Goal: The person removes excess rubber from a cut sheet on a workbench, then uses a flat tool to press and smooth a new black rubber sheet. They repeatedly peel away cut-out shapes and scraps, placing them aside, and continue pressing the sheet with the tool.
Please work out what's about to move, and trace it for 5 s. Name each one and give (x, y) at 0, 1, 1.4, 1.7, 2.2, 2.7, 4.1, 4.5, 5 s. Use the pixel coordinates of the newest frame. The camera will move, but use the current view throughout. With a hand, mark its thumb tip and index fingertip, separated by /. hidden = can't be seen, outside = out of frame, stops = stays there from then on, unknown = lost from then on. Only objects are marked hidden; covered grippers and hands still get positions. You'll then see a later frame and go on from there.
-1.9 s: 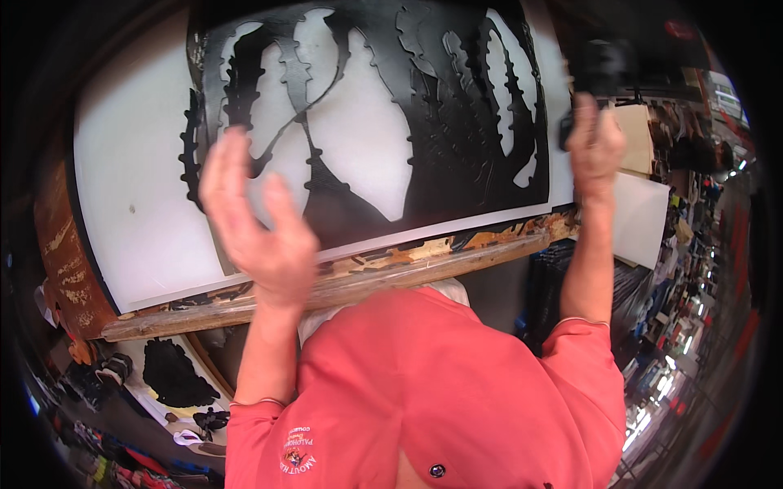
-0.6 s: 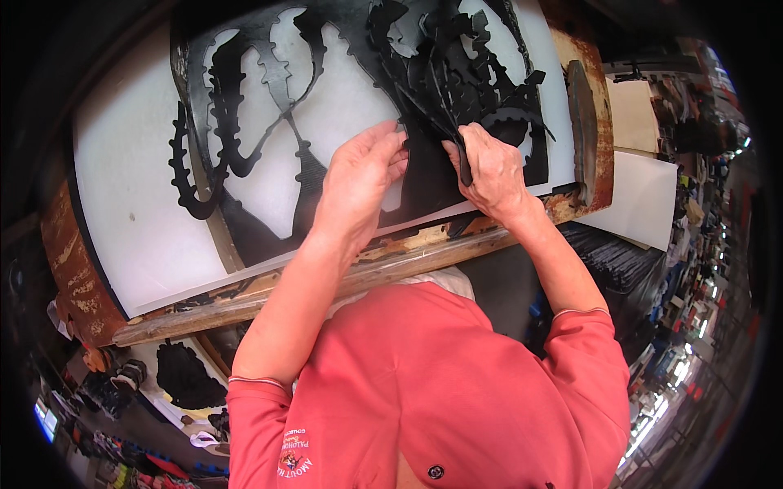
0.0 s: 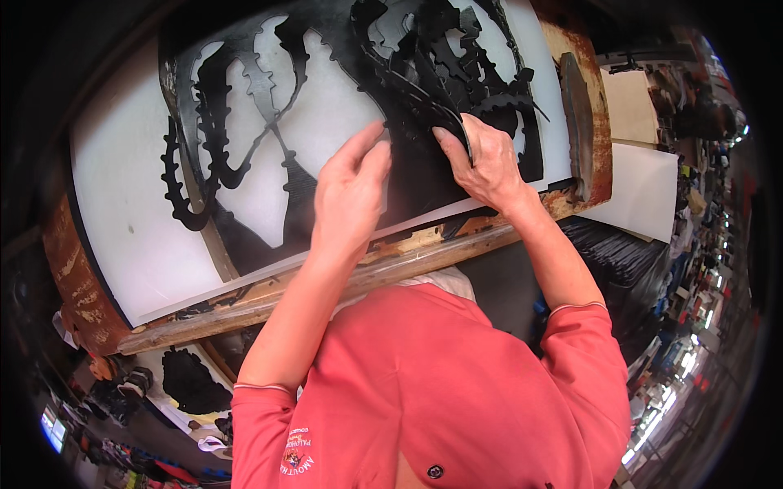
bunch of black cut rubber pieces: (434, 71) (433, 71) (438, 66) (476, 58) (418, 69) (592, 21) (401, 75) (416, 107) (390, 99)
large black rubber sheet: (349, 59) (349, 59) (349, 59) (350, 50) (340, 45) (342, 42) (264, 85) stops
left hand: (392, 140)/(381, 128) (388, 128)/(372, 107) (459, 130)/(427, 107) (416, 124)/(415, 112) (406, 118)/(412, 114) (405, 130)/(403, 121) (422, 65)/(403, 17) (443, 137)/(446, 92) (411, 118)/(415, 76)
right hand: (438, 134)/(444, 129) (449, 123)/(444, 123) (457, 108)/(443, 115) (470, 90)/(464, 101) (431, 126)/(427, 114) (619, 28)/(624, 49) (484, 28)/outside (442, 49)/(439, 12) (418, 108)/(410, 23)

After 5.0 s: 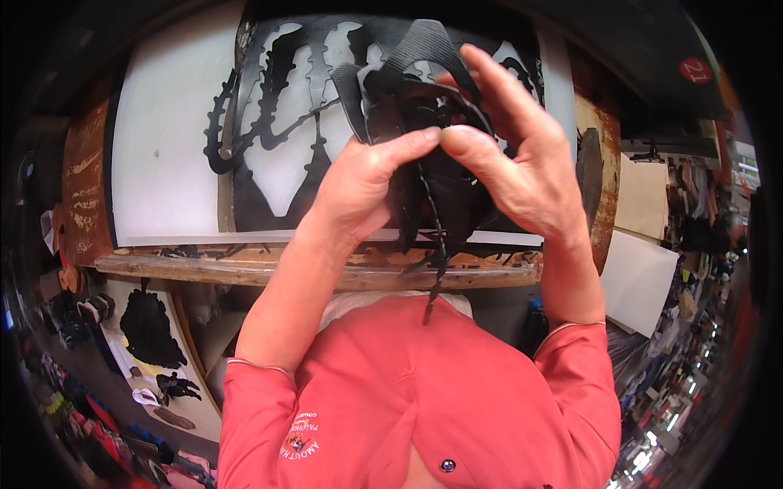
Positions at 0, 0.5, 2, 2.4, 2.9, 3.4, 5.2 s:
bunch of black cut rubber pieces: (422, 122) (389, 150) (146, 323) (146, 432) (157, 395) (155, 377) (155, 377)
large black rubber sheet: (379, 43) (379, 43) (379, 43) (379, 43) (379, 43) (379, 43) (507, 20)
sole-shaped metal cutting die: (591, 169) (591, 169) hidden hidden hidden hidden (604, 128)
left hand: (434, 134)/(448, 106) (316, 134)/(386, 101) (152, 323)/(148, 311) (176, 403)/(176, 400) (172, 378)/(178, 377) (177, 389)/(187, 392) (457, 230)/(461, 216)
right hand: (441, 126)/(456, 60) (411, 105)/(399, 94) (172, 336)/(175, 320) (194, 338)/(193, 322) (213, 307)/(216, 295) (216, 298)/(215, 289) (595, 145)/(617, 147)

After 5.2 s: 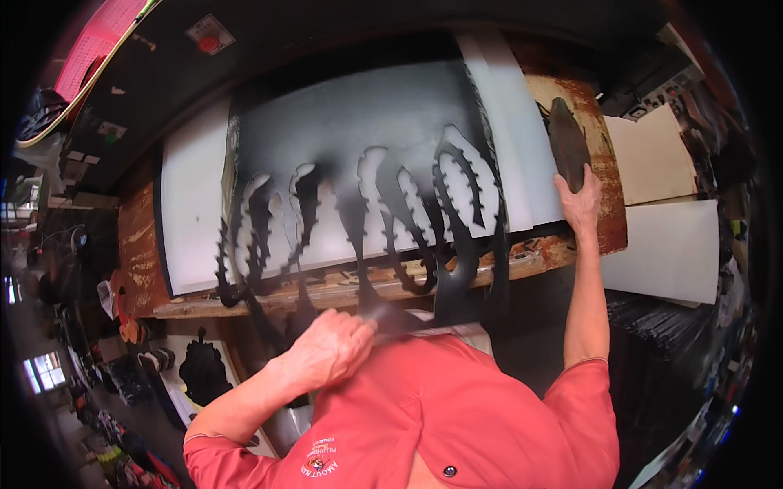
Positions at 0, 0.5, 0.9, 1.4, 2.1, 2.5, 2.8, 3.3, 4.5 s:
large black rubber sheet: (361, 153) (370, 180) (344, 181) (331, 186) (329, 185) (337, 167) (330, 175) (365, 178) (343, 193)
sole-shaped metal cutting die: (568, 147) (569, 139) (530, 132) (361, 166) (359, 166) (292, 148) (291, 161) (287, 163) (288, 174)
left hand: (365, 337)/(365, 328) (389, 332)/(388, 317) (296, 326)/(307, 319) (248, 192)/(244, 180) (242, 183)/(239, 180) (243, 181)/(248, 180) (242, 190)/(245, 185) (247, 198)/(248, 196) (318, 271)/(310, 274)
right hand: (555, 177)/(586, 163) (555, 151)/(585, 138) (535, 176)/(543, 115) (379, 179)/(381, 132) (343, 220)/(363, 151) (287, 210)/(286, 147) (305, 183)/(311, 139) (490, 115)/(521, 133) (305, 221)/(302, 165)

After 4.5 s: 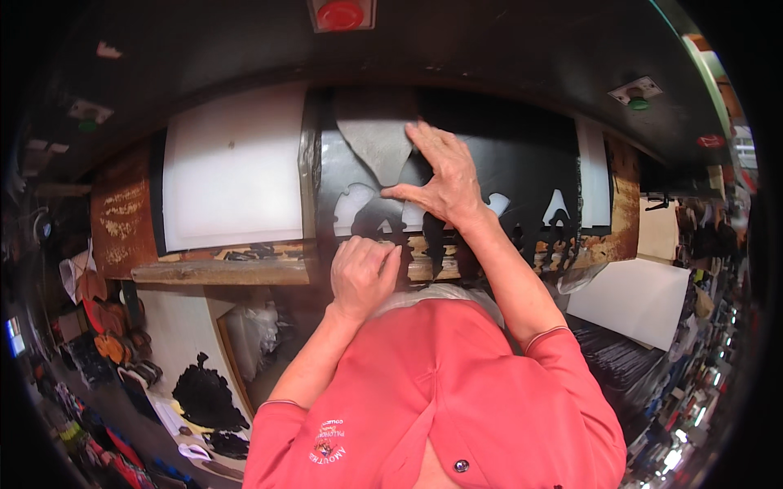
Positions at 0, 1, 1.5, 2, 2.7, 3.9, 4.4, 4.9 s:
large black rubber sheet: (447, 171) (455, 198) (440, 190) (431, 236) (439, 309) stops
sole-shaped metal cutting die: (377, 134) hidden hidden (365, 194) (393, 288) (532, 298) (489, 307) (456, 279)
left hand: (394, 250)/(389, 252) (377, 206)/(367, 218) (377, 199)/(365, 211) (385, 297)/(378, 299) (347, 312)/(340, 292) (392, 329)/(393, 307) (406, 340)/(406, 331) (411, 332)/(414, 320)
right hand: (390, 191)/(413, 129) (533, 205)/(536, 208) (527, 200)/(528, 199) (544, 261)/(547, 247) (383, 336)/(406, 266) (522, 363)/(539, 279) (477, 359)/(506, 293) (439, 321)/(467, 281)

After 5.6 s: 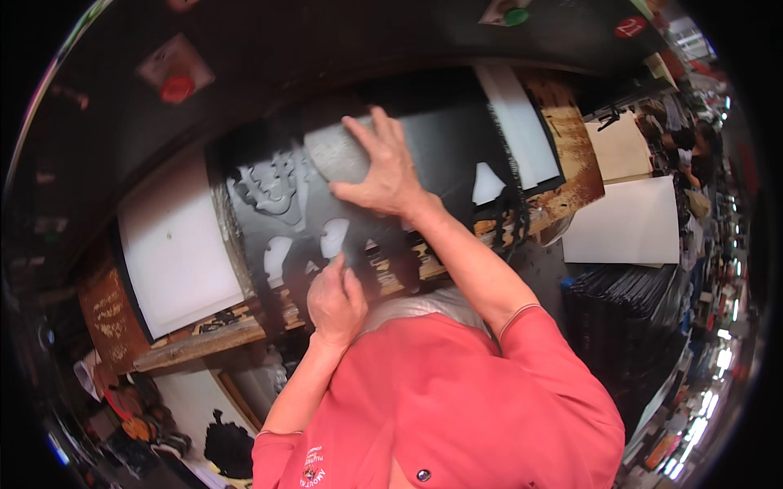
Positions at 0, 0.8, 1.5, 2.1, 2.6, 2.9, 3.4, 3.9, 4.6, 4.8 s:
large black rubber sheet: (373, 177) (402, 195) (377, 194) (347, 182) stops
sole-shaped metal cutting die: (340, 147) hidden hidden (339, 148) (312, 142) (332, 136) (378, 123) (435, 94) (370, 124) (371, 123)
left hand: (348, 272)/(340, 254) (337, 231)/(330, 227) (339, 234)/(339, 227) (340, 254)/(322, 229) (298, 180)/(287, 151) (312, 182)/(298, 154) (356, 192)/(333, 156) (342, 186)/(325, 151) (343, 179)/(341, 152) (342, 177)/(340, 150)
right hand: (337, 182)/(349, 122) (545, 134)/(543, 142) (492, 179)/(495, 183) (464, 174)/(469, 151) (321, 198)/(327, 134) (345, 165)/(353, 115) (400, 126)/(385, 104) (435, 101)/(437, 56) (379, 178)/(377, 128) (377, 177)/(376, 126)

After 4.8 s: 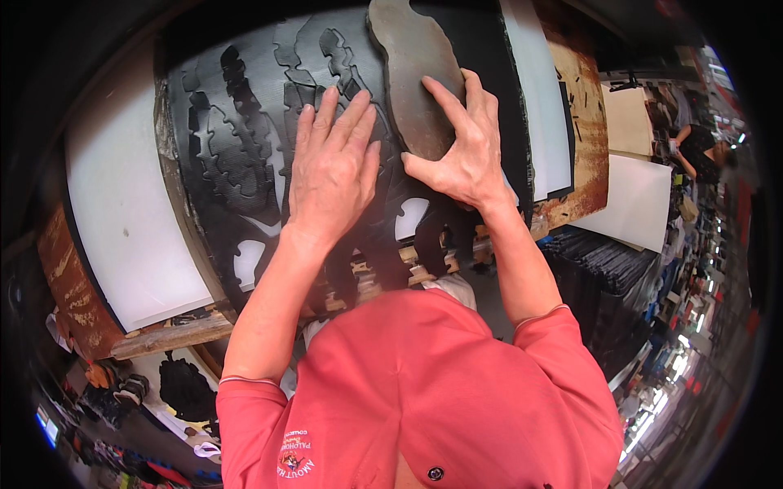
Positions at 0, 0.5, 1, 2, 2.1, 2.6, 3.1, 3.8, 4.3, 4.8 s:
large black rubber sheet: (361, 141) (361, 141) (361, 141) (358, 174) (359, 169) (379, 172) (381, 164) (368, 156) (347, 130) (347, 130)
sole-shaped metal cutting die: (420, 79) (422, 103) (421, 107) (426, 116) (426, 116) (426, 116) hidden hidden (400, 90) (424, 79)
left hand: (366, 146)/(367, 110) (352, 144)/(357, 112) (348, 208)/(358, 183) (365, 272)/(375, 271) (365, 266)/(373, 267) (394, 242)/(382, 261) (404, 230)/(379, 249) (393, 231)/(373, 256) (359, 176)/(351, 176) (380, 112)/(371, 74)
right hand: (413, 152)/(425, 85) (478, 127)/(487, 89) (436, 182)/(476, 131) (467, 208)/(481, 197) (465, 206)/(479, 196) (611, 163)/(611, 166) (532, 173)/(541, 168) (525, 178)/(535, 167) (400, 144)/(439, 79) (417, 119)/(436, 51)

